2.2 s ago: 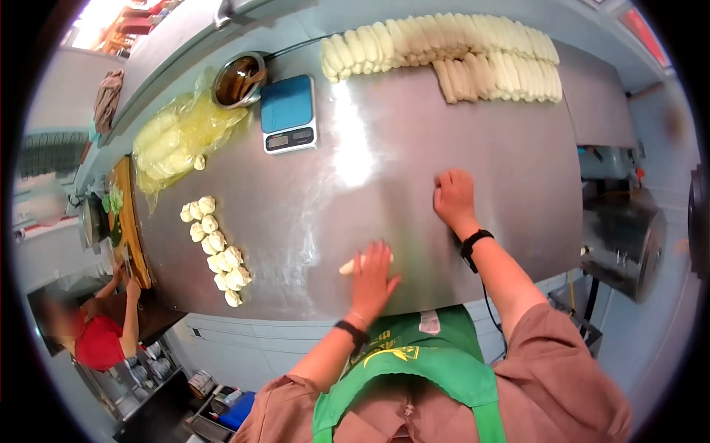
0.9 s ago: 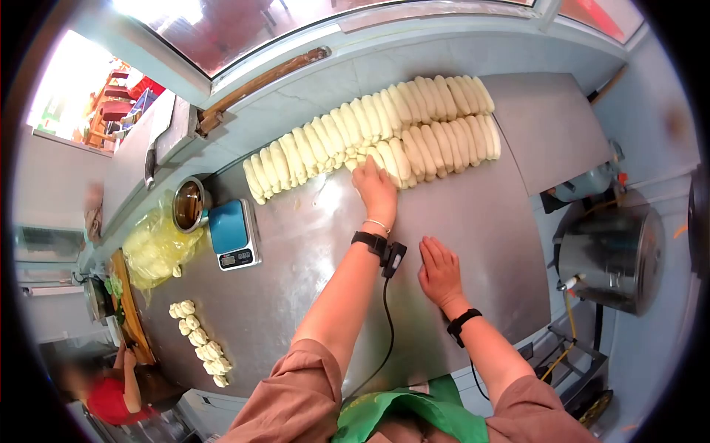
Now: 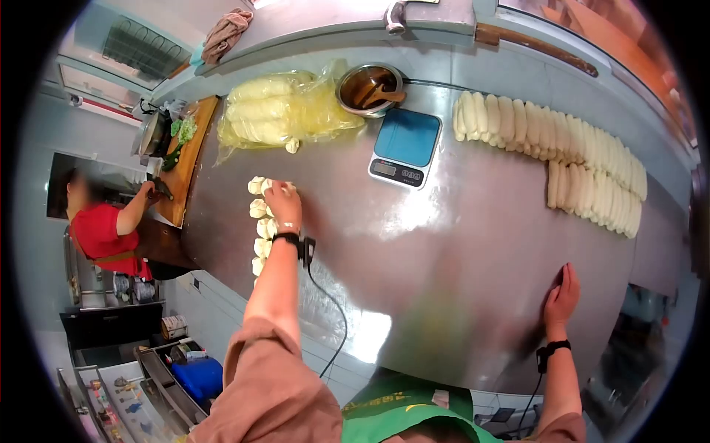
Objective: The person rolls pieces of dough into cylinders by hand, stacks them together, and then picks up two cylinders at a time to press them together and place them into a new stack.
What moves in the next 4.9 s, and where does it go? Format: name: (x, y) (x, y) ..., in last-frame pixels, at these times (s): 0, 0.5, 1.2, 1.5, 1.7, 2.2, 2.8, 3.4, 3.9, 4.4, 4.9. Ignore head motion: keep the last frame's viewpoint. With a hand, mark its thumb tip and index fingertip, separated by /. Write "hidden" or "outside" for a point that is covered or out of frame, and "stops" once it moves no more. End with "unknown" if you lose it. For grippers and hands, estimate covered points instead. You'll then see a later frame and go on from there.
dough piece: (286, 188) (452, 263) (467, 310) (474, 304) (478, 299) (492, 281) (503, 274) (578, 179) hidden hidden hidden
left hand: (294, 186)/(283, 180) (441, 268)/(450, 246) (468, 322)/(475, 306) (524, 243)/(526, 212) (491, 309)/(500, 285) (499, 307)/(513, 273) (502, 292)/(520, 270) (586, 195)/(574, 177) (469, 217)/(462, 193) (289, 269)/(272, 262) (297, 287)/(281, 275)
right hand: (560, 286)/(567, 264) (560, 285)/(568, 265) (562, 286)/(570, 267) (561, 286)/(570, 268) (561, 286)/(569, 268) (559, 286)/(570, 267) (558, 287)/(570, 268) (558, 288)/(570, 266) (557, 286)/(565, 264) (534, 278)/(539, 261) (279, 250)/(286, 237)

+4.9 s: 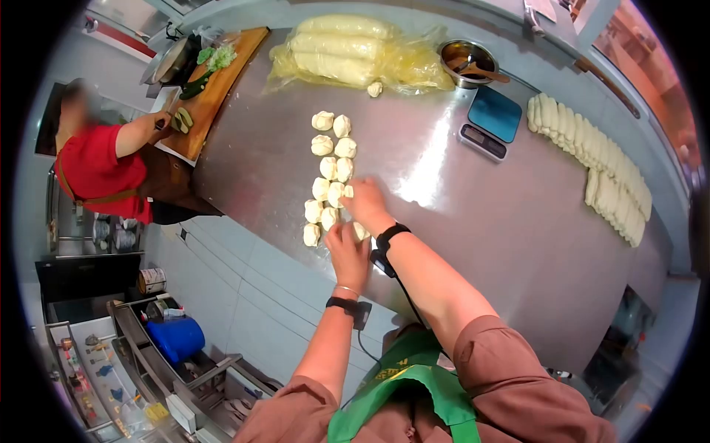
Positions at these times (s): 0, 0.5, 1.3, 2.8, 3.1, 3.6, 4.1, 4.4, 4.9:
dough piece: (359, 230) (451, 258) (485, 288) (520, 289) (545, 297) (627, 259) (640, 223) (643, 226) hidden
dough piece: (348, 192) (530, 255) (530, 323) (528, 293) (549, 298) (629, 259) (643, 226) (646, 228) hidden
left hand: (364, 238)/(351, 222) (455, 249)/(458, 244) (484, 319)/(505, 294) (517, 294)/(520, 274) (551, 292)/(549, 282) (557, 260)/(565, 240) (554, 261)/(564, 240) (554, 260)/(563, 240) (480, 233)/(481, 218)
right hand: (345, 195)/(354, 182) (520, 248)/(519, 244) (513, 319)/(532, 303) (521, 302)/(529, 290) (553, 295)/(544, 286) (632, 255)/(627, 252) (636, 223)/(646, 223) (641, 235)/(647, 233) (516, 278)/(514, 270)

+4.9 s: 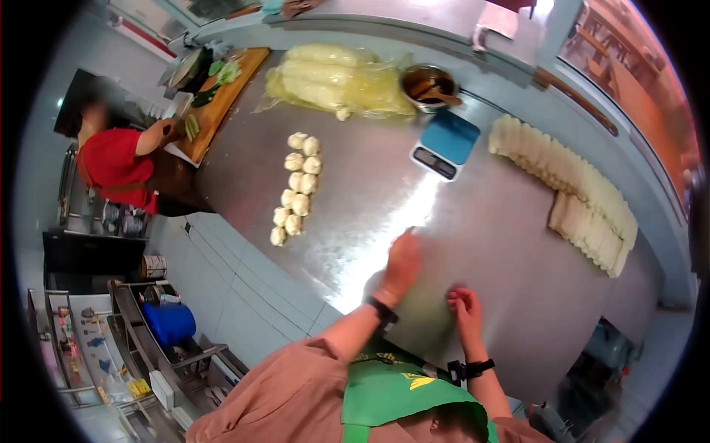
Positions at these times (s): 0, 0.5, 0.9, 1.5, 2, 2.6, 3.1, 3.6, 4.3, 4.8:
dough piece: (294, 225) (312, 232) (320, 244) (395, 294) (459, 332) (467, 319) (459, 321) (460, 296) (609, 261) (623, 255)
dough piece: (277, 236) (277, 236) (299, 239) (359, 266) (419, 289) (434, 284) (441, 289) (451, 289) (607, 258) (621, 251)
left hand: (417, 248)/(419, 234) (319, 248)/(317, 239) (302, 239)/(298, 234) (418, 309)/(432, 293) (423, 320)/(442, 297) (436, 304)/(454, 285) (435, 300)/(450, 283) (442, 294)/(451, 280) unknown
right hand: (458, 295)/(457, 288) (331, 239)/(335, 239) (314, 235)/(320, 229) (452, 325)/(462, 312) (435, 334)/(457, 319) (457, 311)/(472, 297) (456, 325)/(467, 317) (455, 303)/(469, 295) (604, 257)/(614, 259) (612, 253)/(626, 246)

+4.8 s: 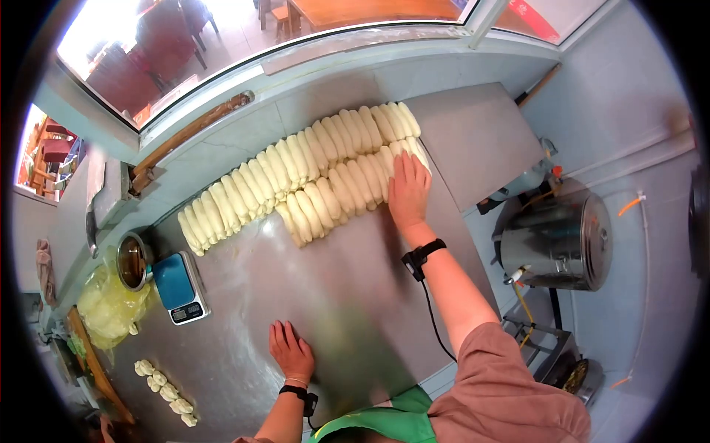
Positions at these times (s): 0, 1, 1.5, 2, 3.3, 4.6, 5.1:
dough piece: (185, 406) (185, 406) (238, 394) (317, 362) (356, 368) (346, 301) (370, 174)
dough piece: (190, 419) (190, 419) (190, 419) (245, 407) (308, 385) (336, 308) (357, 174)
left hand: (301, 339)/(287, 320) (201, 391)/(190, 390) (213, 413)/(199, 411) (250, 409)/(240, 401) (311, 390)/(305, 375) (343, 316)/(330, 296) (366, 183)/(356, 162)
right hand: (392, 175)/(399, 150) (313, 344)/(307, 339) (215, 390)/(218, 389) (308, 357)/(315, 354) (359, 375)/(352, 361) (353, 319)/(350, 296) (386, 196)/(383, 173)

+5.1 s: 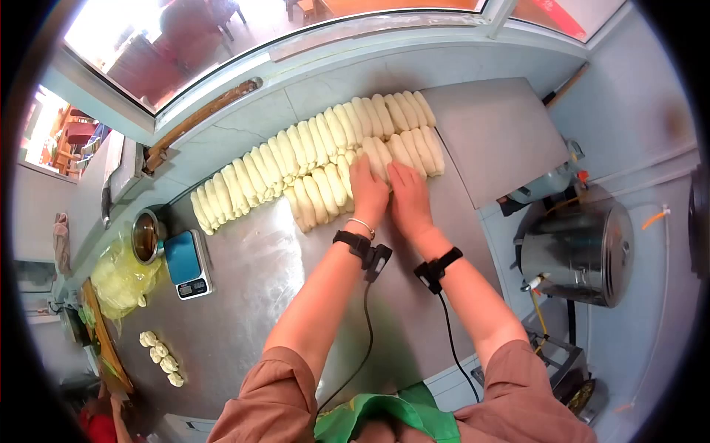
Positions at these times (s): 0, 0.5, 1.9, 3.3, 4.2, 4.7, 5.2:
dough piece: (171, 363) (171, 363) (170, 359) (296, 376) (350, 168) hidden hidden
dough piece: (161, 350) (161, 350) (161, 350) (161, 350) (161, 350) (161, 350) (178, 353)
left hand: (374, 171)/(365, 149) (378, 170)/(368, 147) (173, 359)/(164, 356) (295, 385)/(291, 370) (368, 170)/(362, 154) (183, 343)/(174, 340) (181, 358)/(177, 353)
right hand: (393, 185)/(390, 161) (392, 203)/(389, 181) (350, 321)/(340, 301) (348, 322)/(342, 304) (345, 328)/(341, 304) (350, 320)/(341, 300) (352, 317)/(341, 298)

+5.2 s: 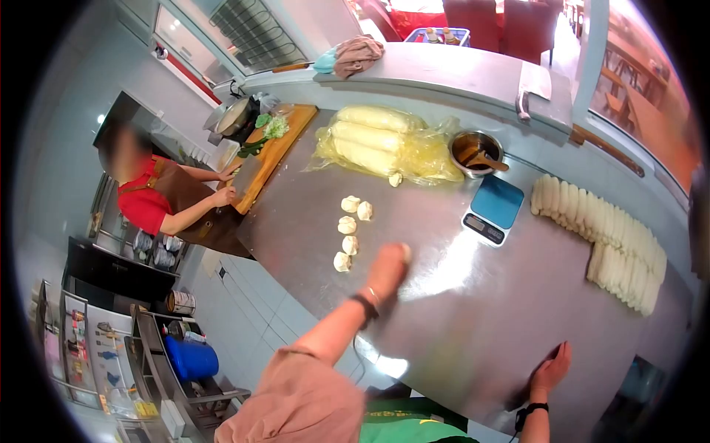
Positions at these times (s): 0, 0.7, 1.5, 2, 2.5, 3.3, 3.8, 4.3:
dough piece: (404, 254) (471, 342) (493, 323) (497, 340) (501, 356) (581, 303) (625, 265) hidden
left hand: (402, 261)/(403, 253) (485, 369)/(499, 341) (533, 332)/(539, 304) (523, 336)/(528, 307) (497, 367)/(508, 340) (585, 304)/(582, 298) (630, 275)/(631, 260) (431, 271)/(427, 259)

